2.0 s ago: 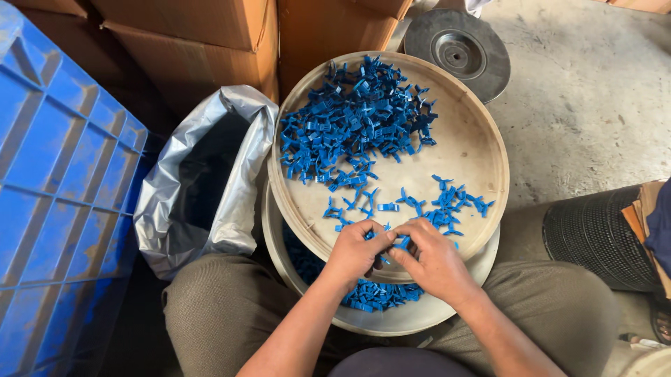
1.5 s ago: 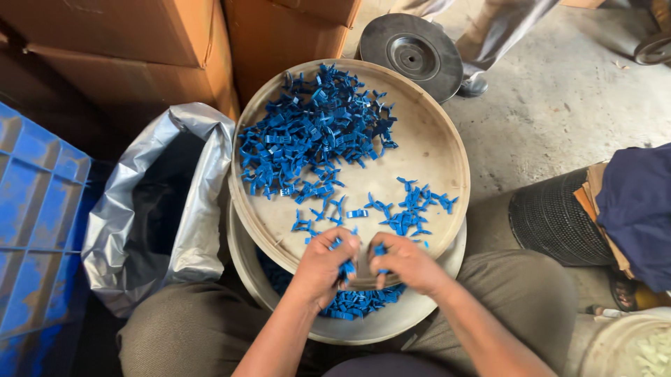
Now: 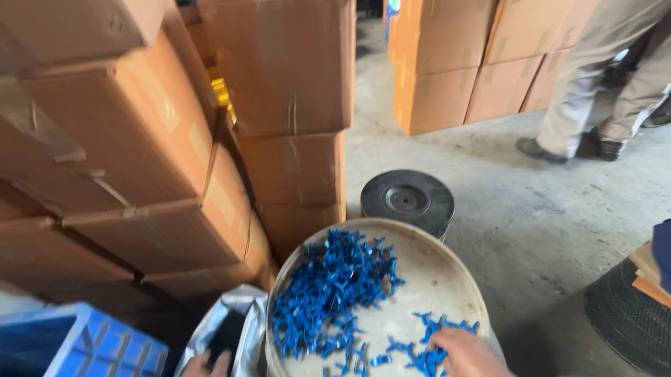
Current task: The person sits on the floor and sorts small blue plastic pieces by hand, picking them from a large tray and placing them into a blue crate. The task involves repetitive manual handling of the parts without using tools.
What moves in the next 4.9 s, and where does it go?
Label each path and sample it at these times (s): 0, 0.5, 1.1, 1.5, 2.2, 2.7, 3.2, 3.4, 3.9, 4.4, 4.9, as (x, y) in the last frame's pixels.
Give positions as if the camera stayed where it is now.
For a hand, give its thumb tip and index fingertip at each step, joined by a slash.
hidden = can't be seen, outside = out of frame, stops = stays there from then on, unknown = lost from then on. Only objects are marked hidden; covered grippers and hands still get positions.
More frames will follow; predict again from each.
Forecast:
handful of blue plastic clips: hidden hidden hidden hidden (348, 356) (365, 362) (352, 361) (340, 356) (310, 343) (317, 366) (307, 345)
right hand: (446, 352)/(430, 336) (419, 371)/(410, 355) (385, 340)/(382, 328) (381, 338)/(382, 328) (391, 348)/(381, 354) (395, 354)/(387, 357) (367, 375)/(367, 362) (375, 373)/(378, 366) outside/(377, 359) (355, 366)/(356, 359) (385, 342)/(391, 353)

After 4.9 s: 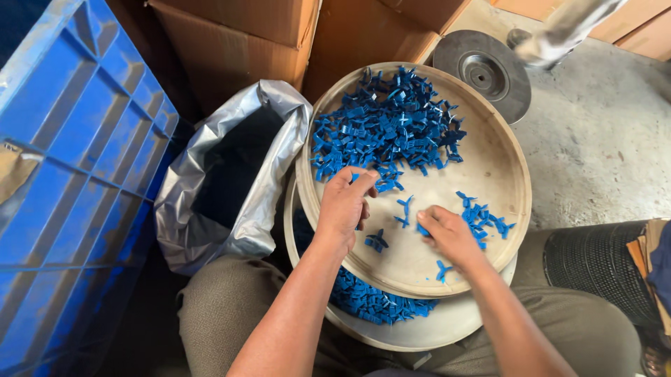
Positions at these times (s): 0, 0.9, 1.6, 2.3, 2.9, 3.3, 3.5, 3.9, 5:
handful of blue plastic clips: (358, 184) (381, 203) (361, 213) (297, 184) (341, 196) (375, 206) (388, 204) (357, 175) (336, 191)
left hand: (373, 174)/(372, 181) (401, 202)/(397, 206) (372, 204)/(371, 197) (295, 152)/(301, 160) (341, 159)/(341, 163) (400, 199)/(389, 194) (407, 205)/(397, 208) (361, 162)/(364, 166) (324, 157)/(336, 167)
right hand: (417, 214)/(415, 225) (400, 221)/(396, 207) (420, 227)/(425, 221) (408, 244)/(407, 237) (375, 219)/(376, 197) (399, 223)/(403, 215) (401, 221)/(402, 218) (400, 216)/(403, 197) (435, 214)/(440, 204)

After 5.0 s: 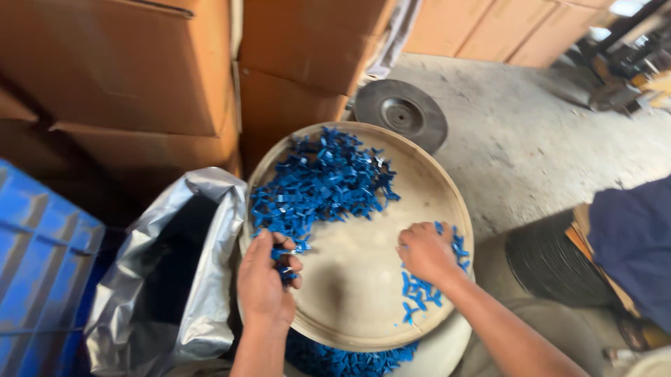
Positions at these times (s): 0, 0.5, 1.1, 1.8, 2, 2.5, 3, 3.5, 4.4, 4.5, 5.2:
handful of blue plastic clips: (284, 263) (291, 265) (294, 259) (306, 295) (346, 332) (323, 302) (339, 294) (332, 306) (350, 302) (349, 301) (374, 318)
left hand: (264, 233)/(279, 239) (286, 235)/(290, 237) (293, 230)/(291, 232) (297, 267)/(297, 269) (336, 294)/(336, 300) (326, 282)/(324, 289) (355, 286)/(354, 290) (337, 281)/(337, 283) (366, 292)/(368, 305) (365, 292)/(367, 304) (385, 323)/(383, 334)
right hand: (394, 251)/(397, 239) (378, 155)/(379, 155) (340, 265)/(352, 230) (393, 292)/(389, 284) (385, 301)/(369, 286) (389, 277)/(384, 272) (368, 300)/(364, 287) (390, 289)/(389, 277) (375, 316)/(375, 308) (374, 315)/(374, 304) (375, 303)/(373, 303)

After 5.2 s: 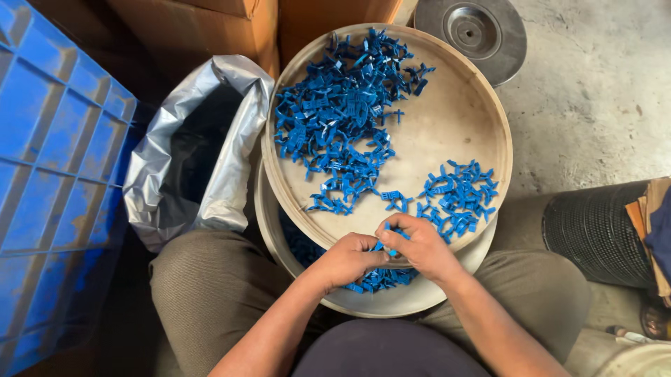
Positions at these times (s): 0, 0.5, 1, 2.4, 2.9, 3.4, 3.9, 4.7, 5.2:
handful of blue plastic clips: (377, 248) (337, 230) (320, 214) (364, 238) (347, 234) (355, 231) (351, 245) (338, 222) (361, 229)
left hand: (387, 256)/(382, 264) (342, 206)/(342, 212) (330, 195)/(324, 198) (377, 241)/(368, 245) (346, 213)/(351, 215) (378, 227)/(369, 235) (361, 219)/(359, 229) (346, 204)/(341, 203) (385, 230)/(378, 220)
right hand: (381, 235)/(379, 234) (425, 207)/(429, 189) (400, 208)/(398, 194) (380, 233)/(381, 224) (379, 218)/(385, 204) (388, 213)/(396, 215) (399, 217)/(406, 209) (381, 218)/(382, 212) (395, 213)/(390, 215)

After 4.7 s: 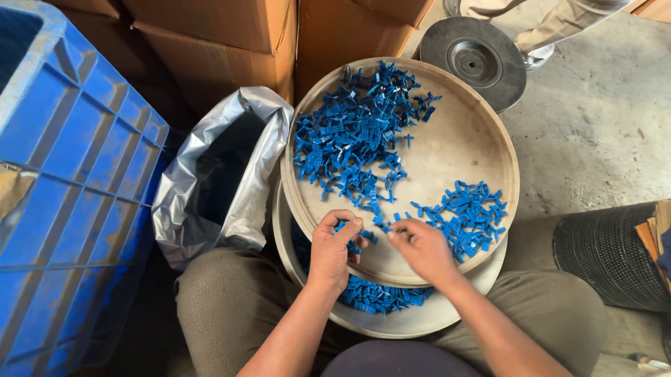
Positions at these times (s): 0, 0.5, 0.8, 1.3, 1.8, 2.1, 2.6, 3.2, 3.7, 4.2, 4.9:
handful of blue plastic clips: (350, 239) (372, 246) (368, 247) (386, 262) (371, 256) (369, 248) (353, 246) (348, 242) hidden hidden hidden
handful of blue plastic clips: hidden hidden hidden hidden hidden hidden hidden hidden hidden (349, 236) (376, 230)
left hand: (358, 221)/(353, 221) (395, 247)/(388, 237) (392, 241)/(389, 248) (391, 258)/(384, 271) (374, 238)/(377, 248) (381, 243)/(377, 253) (347, 223)/(351, 229) (338, 213)/(349, 214) (181, 138)/(206, 137) (343, 203)/(352, 212) (386, 236)/(372, 238)
right hand: (390, 236)/(392, 230) (404, 231)/(400, 233) (402, 235)/(396, 235) (398, 239)/(391, 237) (392, 245)/(384, 251) (386, 257)/(399, 263) (416, 244)/(424, 231) (392, 240)/(394, 226) (395, 236)/(398, 223) (391, 208)/(391, 194) (386, 222)/(384, 208)

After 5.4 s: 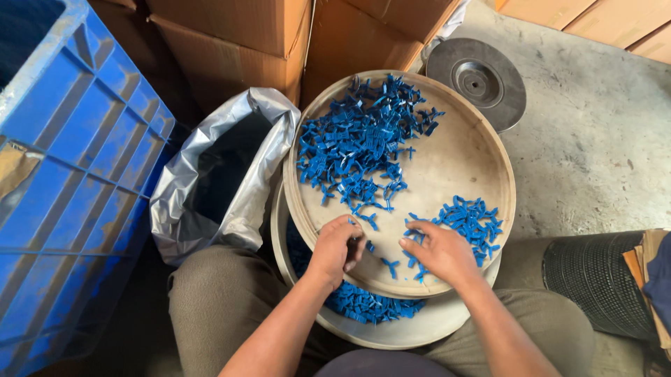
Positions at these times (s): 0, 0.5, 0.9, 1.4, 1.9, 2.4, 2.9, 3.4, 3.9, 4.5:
handful of blue plastic clips: (354, 245) (360, 242) (362, 250) (363, 247) (348, 250) (365, 244) (378, 270) (374, 257) (381, 259) (374, 249)
left hand: (358, 232)/(361, 238) (370, 235)/(364, 238) (378, 252)/(368, 261) (364, 235)/(358, 247) (355, 219)/(353, 229) (370, 237)/(358, 247) (391, 265)/(381, 276) (385, 251)/(377, 266) (385, 243)/(384, 258) (384, 240)/(385, 250)
right hand: (406, 238)/(412, 226) (387, 229)/(397, 225) (385, 253)/(390, 243) (406, 238)/(412, 226) (381, 236)/(382, 226) (386, 250)/(389, 243) (396, 256)/(384, 232) (413, 235)/(403, 232) (390, 259)/(392, 265) (416, 252)/(408, 270)

